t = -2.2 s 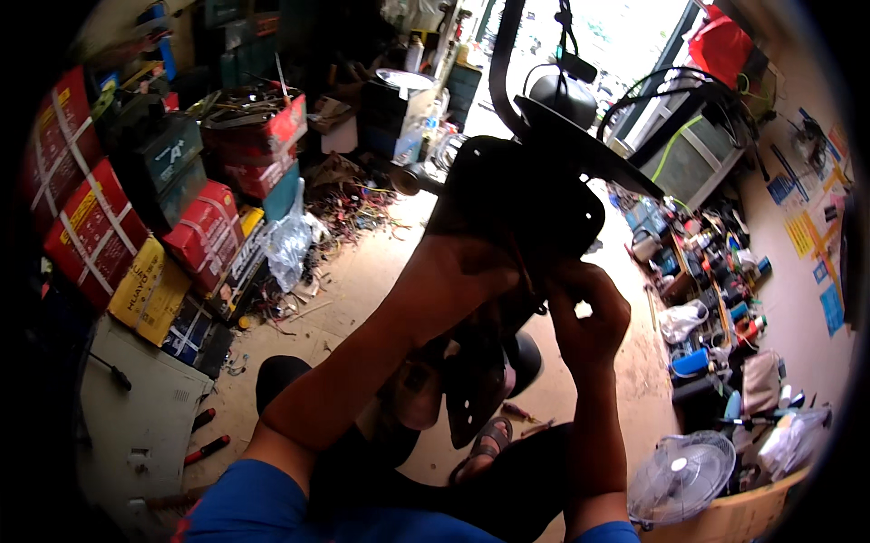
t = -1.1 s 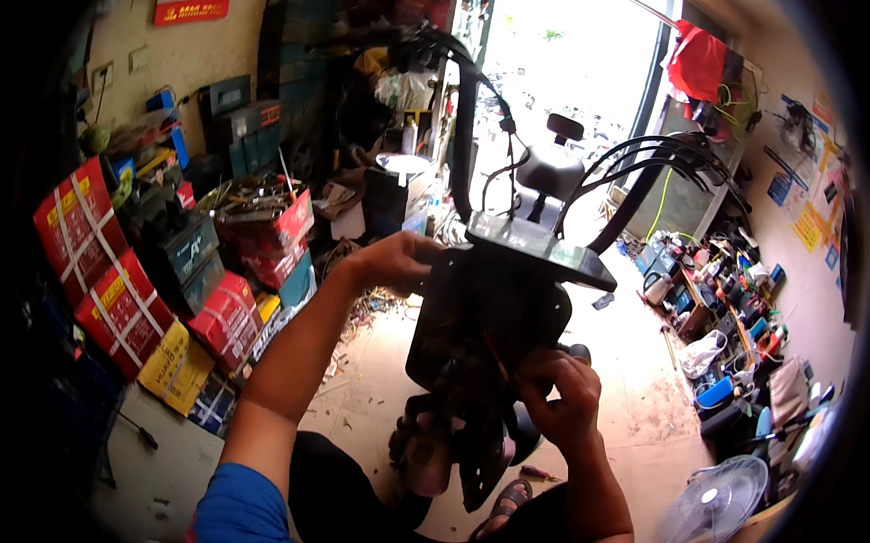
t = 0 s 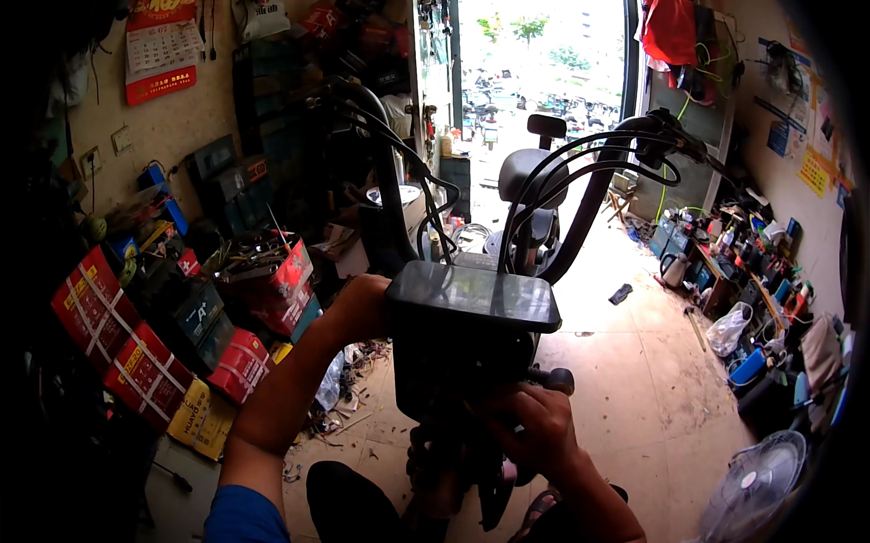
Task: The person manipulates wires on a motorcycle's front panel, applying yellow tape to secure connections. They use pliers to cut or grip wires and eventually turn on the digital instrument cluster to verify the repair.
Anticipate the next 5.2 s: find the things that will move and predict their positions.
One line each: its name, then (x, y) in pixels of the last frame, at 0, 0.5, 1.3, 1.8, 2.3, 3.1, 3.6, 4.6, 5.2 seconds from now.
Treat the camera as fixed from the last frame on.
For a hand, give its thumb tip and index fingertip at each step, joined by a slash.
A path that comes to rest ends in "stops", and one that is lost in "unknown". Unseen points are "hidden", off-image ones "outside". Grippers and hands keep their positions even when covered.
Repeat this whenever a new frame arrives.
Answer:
red and white wire bundle: hidden hidden hidden hidden (462, 393) (455, 390) (452, 387) (450, 382) (446, 380)
left hand: (405, 313)/(399, 305) (402, 317)/(405, 304) (402, 311)/(402, 301) (373, 356)/(376, 343) (463, 401)/(468, 385) (466, 398)/(473, 394) (467, 392)/(478, 390) (466, 390)/(479, 387) (455, 390)/(470, 388)
right hand: (494, 412)/(499, 408) (494, 413)/(500, 408) (492, 413)/(500, 407) (492, 411)/(496, 409) (494, 406)/(498, 404) (495, 407)/(495, 400) (493, 409)/(495, 402) (477, 418)/(477, 406) (489, 406)/(485, 404)

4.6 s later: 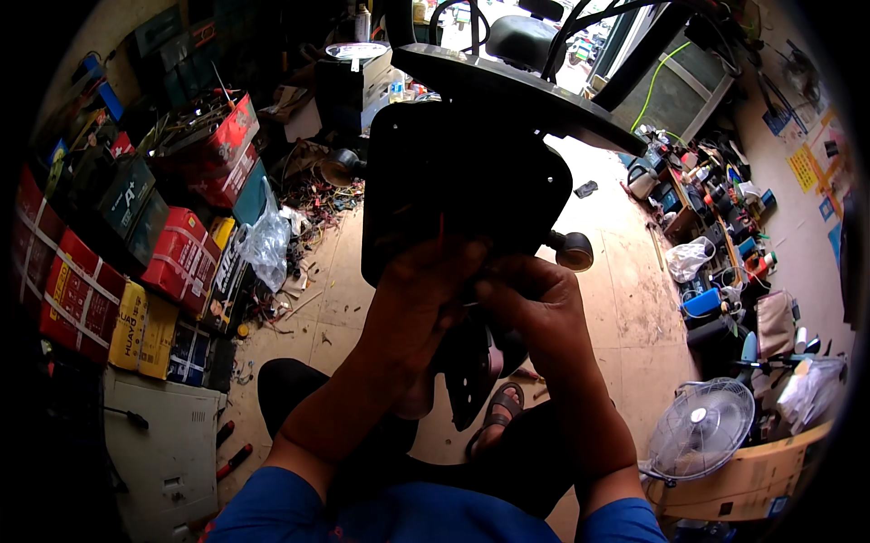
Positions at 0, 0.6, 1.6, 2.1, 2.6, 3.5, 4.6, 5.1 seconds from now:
red and white wire bundle: (444, 238) (438, 235) (455, 269) (457, 268) (450, 269) (447, 260) stops
left hand: (469, 248)/(482, 247) (455, 247)/(471, 247) (485, 306)/(468, 264) (485, 307)/(478, 258) (469, 298)/(479, 276) (465, 284)/(469, 265) (469, 275)/(472, 265) (469, 272)/(470, 262)
right hand: (482, 289)/(477, 273) (495, 273)/(485, 272) (516, 302)/(516, 284) (520, 289)/(529, 269) (509, 269)/(514, 242) (497, 290)/(489, 282) (521, 277)/(528, 250) (492, 277)/(492, 273)

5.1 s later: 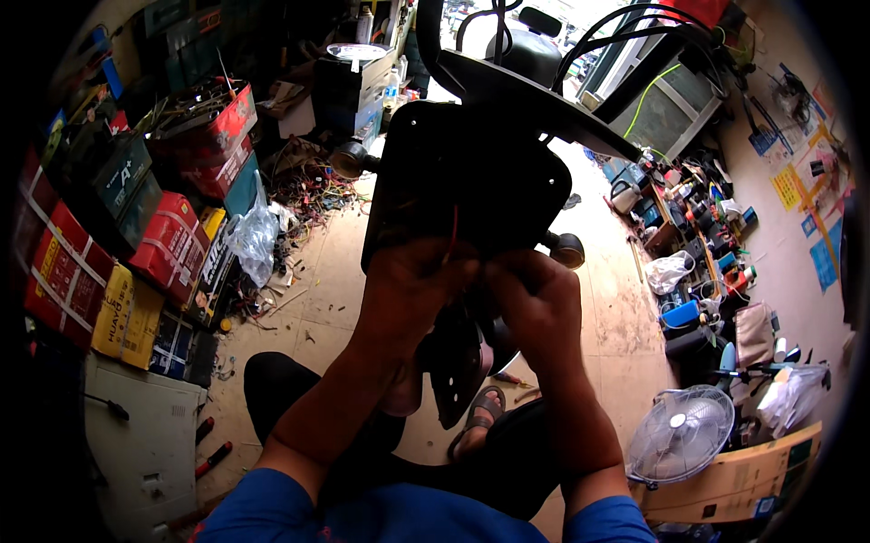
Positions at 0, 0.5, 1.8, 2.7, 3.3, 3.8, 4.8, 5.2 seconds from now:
left hand: (472, 266)/(471, 256) (469, 268)/(470, 259) (463, 268)/(465, 258) (463, 269)/(466, 259) (461, 269)/(463, 258) (445, 263)/(427, 229) (476, 276)/(478, 260) (462, 263)/(480, 271)
right hand: (493, 270)/(492, 267) (508, 272)/(507, 255) (487, 286)/(484, 274) (513, 271)/(508, 259) (509, 267)/(502, 257) (501, 271)/(498, 265) (520, 241)/(513, 241) (559, 247)/(555, 248)

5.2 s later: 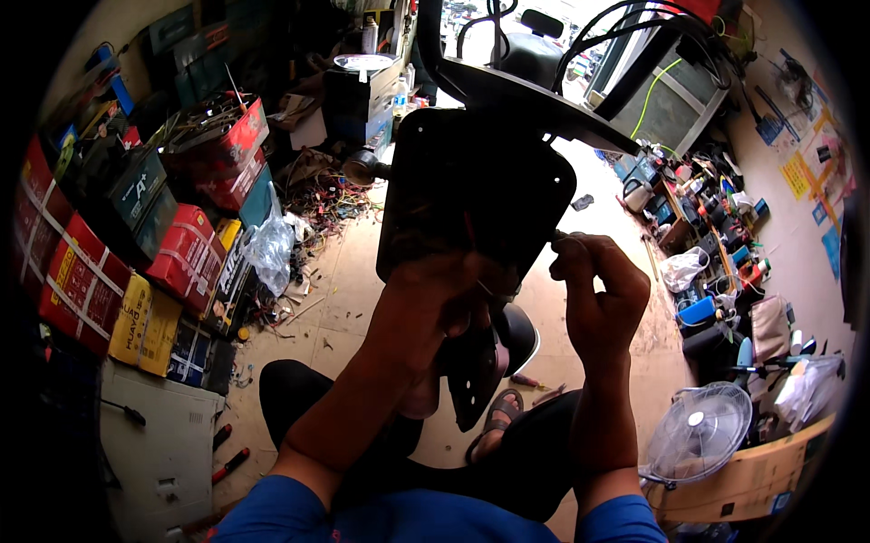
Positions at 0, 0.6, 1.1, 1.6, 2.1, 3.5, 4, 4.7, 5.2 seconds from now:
yellow tape roll: hidden (429, 369) (429, 369) (470, 344) (518, 314) (510, 265) (511, 263) (515, 263) (526, 261)
red and white wire bundle: (476, 252) (468, 246) (463, 244) (458, 245) (474, 247) (480, 253) (479, 254) (482, 248) (478, 243)
left hand: (473, 263)/(491, 270) (469, 258)/(487, 257) (461, 258)/(476, 254) (458, 261)/(472, 259) (456, 262)/(473, 243) (466, 276)/(476, 266) (479, 279)/(486, 272) (483, 268)/(489, 257) (478, 267)/(486, 270)
right hand: (567, 243)/(563, 245) (655, 242)/(644, 243) (615, 283)/(613, 276) (405, 391)/(404, 378) (533, 338)/(526, 311) (540, 269)/(522, 243) (539, 277)/(526, 257) (542, 283)/(530, 262) (572, 265)/(548, 251)

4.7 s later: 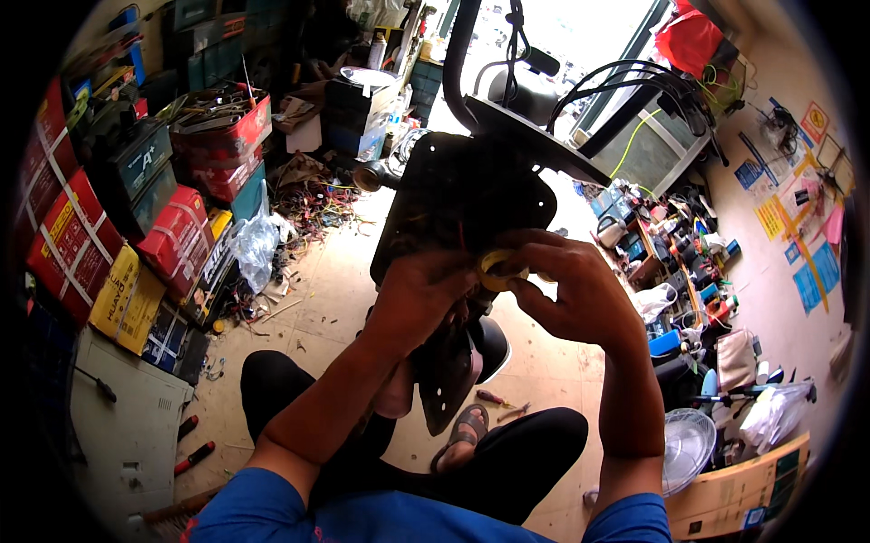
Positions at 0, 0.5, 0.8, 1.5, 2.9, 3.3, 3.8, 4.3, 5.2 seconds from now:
yellow tape roll: (500, 270) (510, 268) (517, 267) (514, 270) (494, 273) (505, 319) (516, 373) (543, 385) (528, 423)
red and white wire bundle: (470, 258) (467, 254) (464, 251) (466, 253) (470, 242) (466, 239) (462, 235) (471, 257) (464, 260)
left hand: (470, 275)/(475, 267) (465, 274)/(472, 278) (472, 274)/(474, 278) (461, 266)/(473, 272) (475, 265)/(481, 270) (473, 255)/(477, 257) (472, 258)/(476, 262) (425, 239)/(429, 236) (361, 245)/(361, 213)
right hand: (522, 288)/(513, 270) (548, 275)/(529, 262) (547, 275)/(541, 262) (515, 292)/(532, 269) (481, 289)/(514, 281) (470, 348)/(482, 319) (505, 389)/(506, 356) (535, 381)/(539, 378) (509, 414)/(525, 413)

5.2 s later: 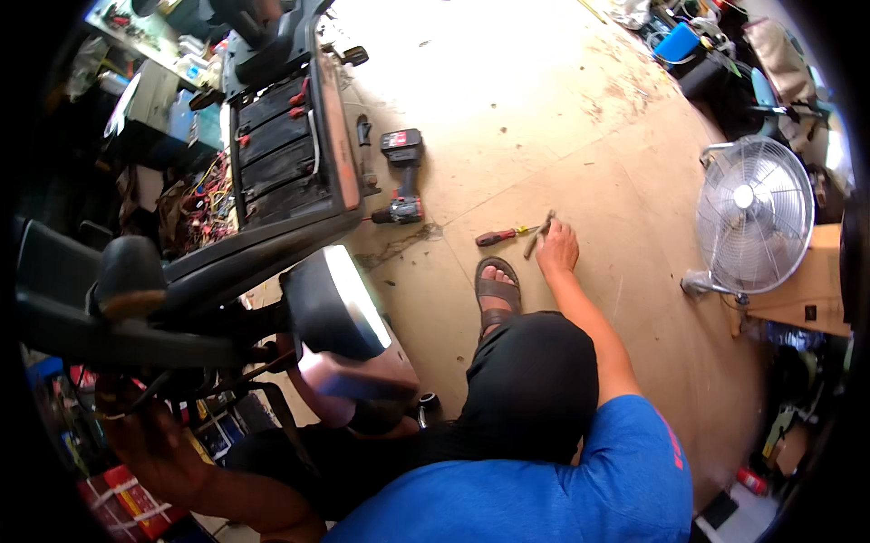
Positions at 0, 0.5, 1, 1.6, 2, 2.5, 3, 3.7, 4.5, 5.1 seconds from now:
orange-handled pliers: (540, 233) (533, 260) (587, 166) (86, 392) (124, 455) (108, 432) (169, 501) (203, 444) (198, 449) (204, 439)
red and white wire bundle: (129, 375) (131, 379) (123, 349) (124, 352) (135, 376) stops
left hand: (124, 413)/(107, 374) (156, 421)/(127, 365) (153, 398)/(134, 356) (155, 395)/(129, 350) (156, 392)/(134, 350) (141, 401)/(144, 375) (166, 419)/(167, 399) (182, 419)/(165, 411) (181, 423)/(169, 408) (188, 420)/(173, 410)
right hand: (538, 236)/(556, 224) (529, 247)/(530, 253) (572, 149)/(552, 135) (165, 371)/(144, 349) (187, 424)/(164, 405) (185, 407)/(161, 382) (216, 455)/(209, 421) (250, 421)/(236, 391) (247, 424)/(247, 408) (256, 412)/(254, 400)

